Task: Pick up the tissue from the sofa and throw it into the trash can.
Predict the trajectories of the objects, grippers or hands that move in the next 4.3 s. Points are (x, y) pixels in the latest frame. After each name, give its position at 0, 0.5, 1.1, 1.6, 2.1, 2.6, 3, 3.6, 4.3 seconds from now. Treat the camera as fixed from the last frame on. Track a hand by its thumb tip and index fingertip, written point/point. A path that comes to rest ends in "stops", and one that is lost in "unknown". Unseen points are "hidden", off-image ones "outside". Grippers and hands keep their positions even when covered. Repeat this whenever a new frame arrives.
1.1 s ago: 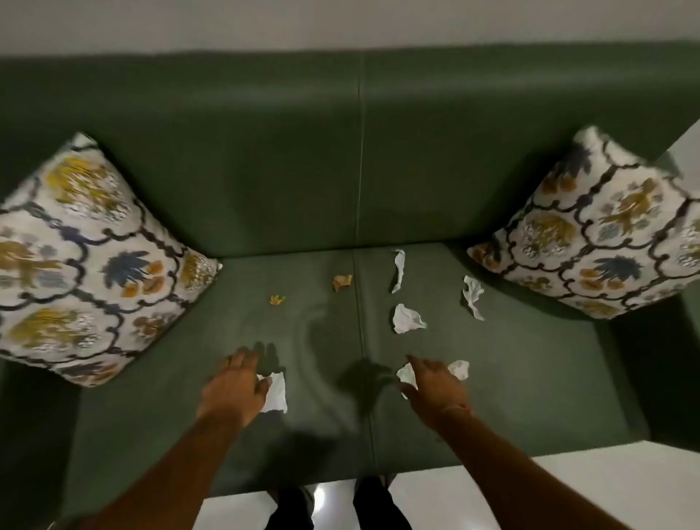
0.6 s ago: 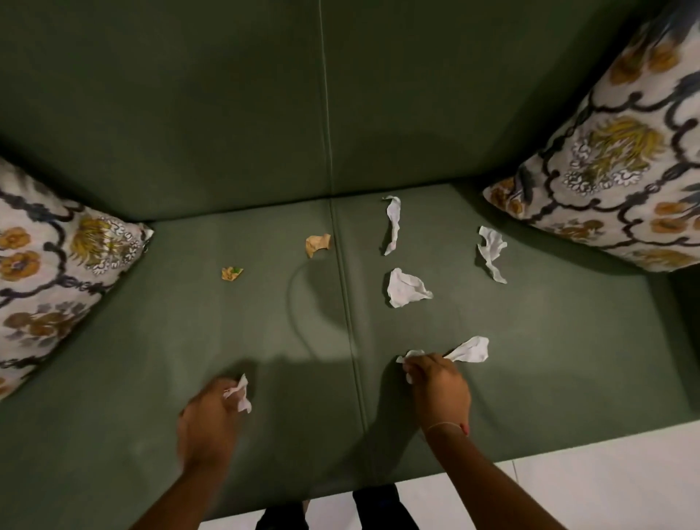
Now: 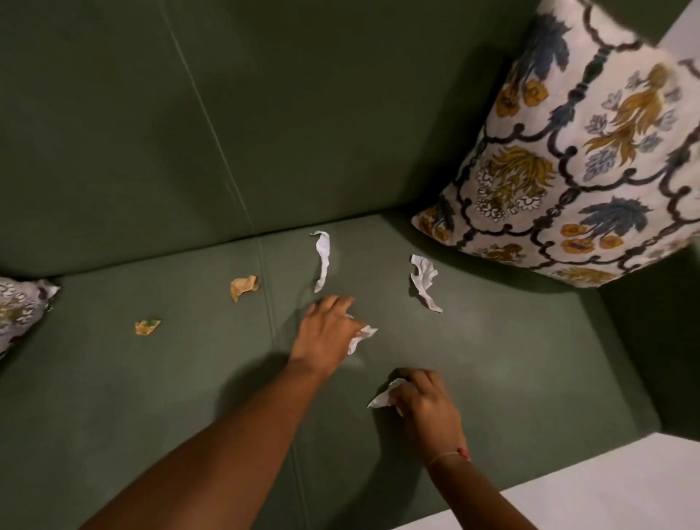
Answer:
crumpled white tissue: (359, 335) (333, 335) (198, 431) outside outside hidden hidden hidden hidden
twisted white tissue: (423, 281) (419, 279) (312, 360) outside outside hidden hidden hidden hidden
long white tissue strip: (323, 259) (323, 259) (323, 259) (323, 259) (323, 259) (323, 259) (323, 259) (319, 244) (236, 296)
small yellow-green scrap: (145, 327) (145, 327) (145, 327) (145, 327) (145, 327) (145, 327) (145, 327) (145, 319) (114, 352)
crumpled tan scrap: (243, 286) (243, 286) (243, 286) (243, 286) (243, 286) (243, 286) (243, 286) (243, 286) (229, 287)
left hand: (353, 333)/(362, 322) (318, 348)/(334, 337) (190, 413)/(205, 415) outside outside outside outside/(1, 470) (147, 330)/(149, 312) (120, 358)/(125, 346)
right hand: (391, 412)/(390, 398) (411, 289)/(455, 259) (303, 359)/(312, 360) outside outside outside (170, 426)/(177, 401) (307, 260)/(319, 244) (242, 286)/(236, 277)

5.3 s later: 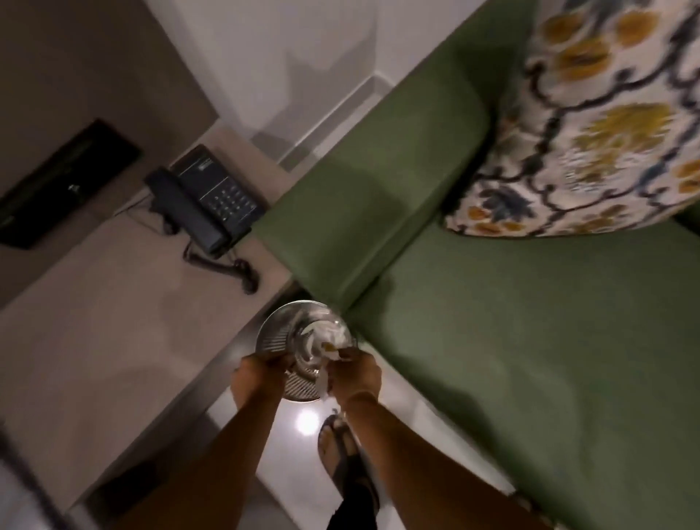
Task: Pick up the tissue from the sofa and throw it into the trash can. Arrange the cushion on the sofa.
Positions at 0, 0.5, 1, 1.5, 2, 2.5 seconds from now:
long white tissue strip: (324, 374) (324, 347) hidden hidden hidden hidden
floral patterned cushion: (607, 126) (607, 126) (607, 126) (640, 87) outside outside
left hand: (293, 357)/(282, 363) (295, 354)/(291, 361) (534, 260)/(477, 210) (578, 194)/(542, 147) outside/(699, 165) outside
right hand: (322, 360)/(331, 357) (316, 350)/(327, 342) (636, 272)/(649, 246) outside outside outside

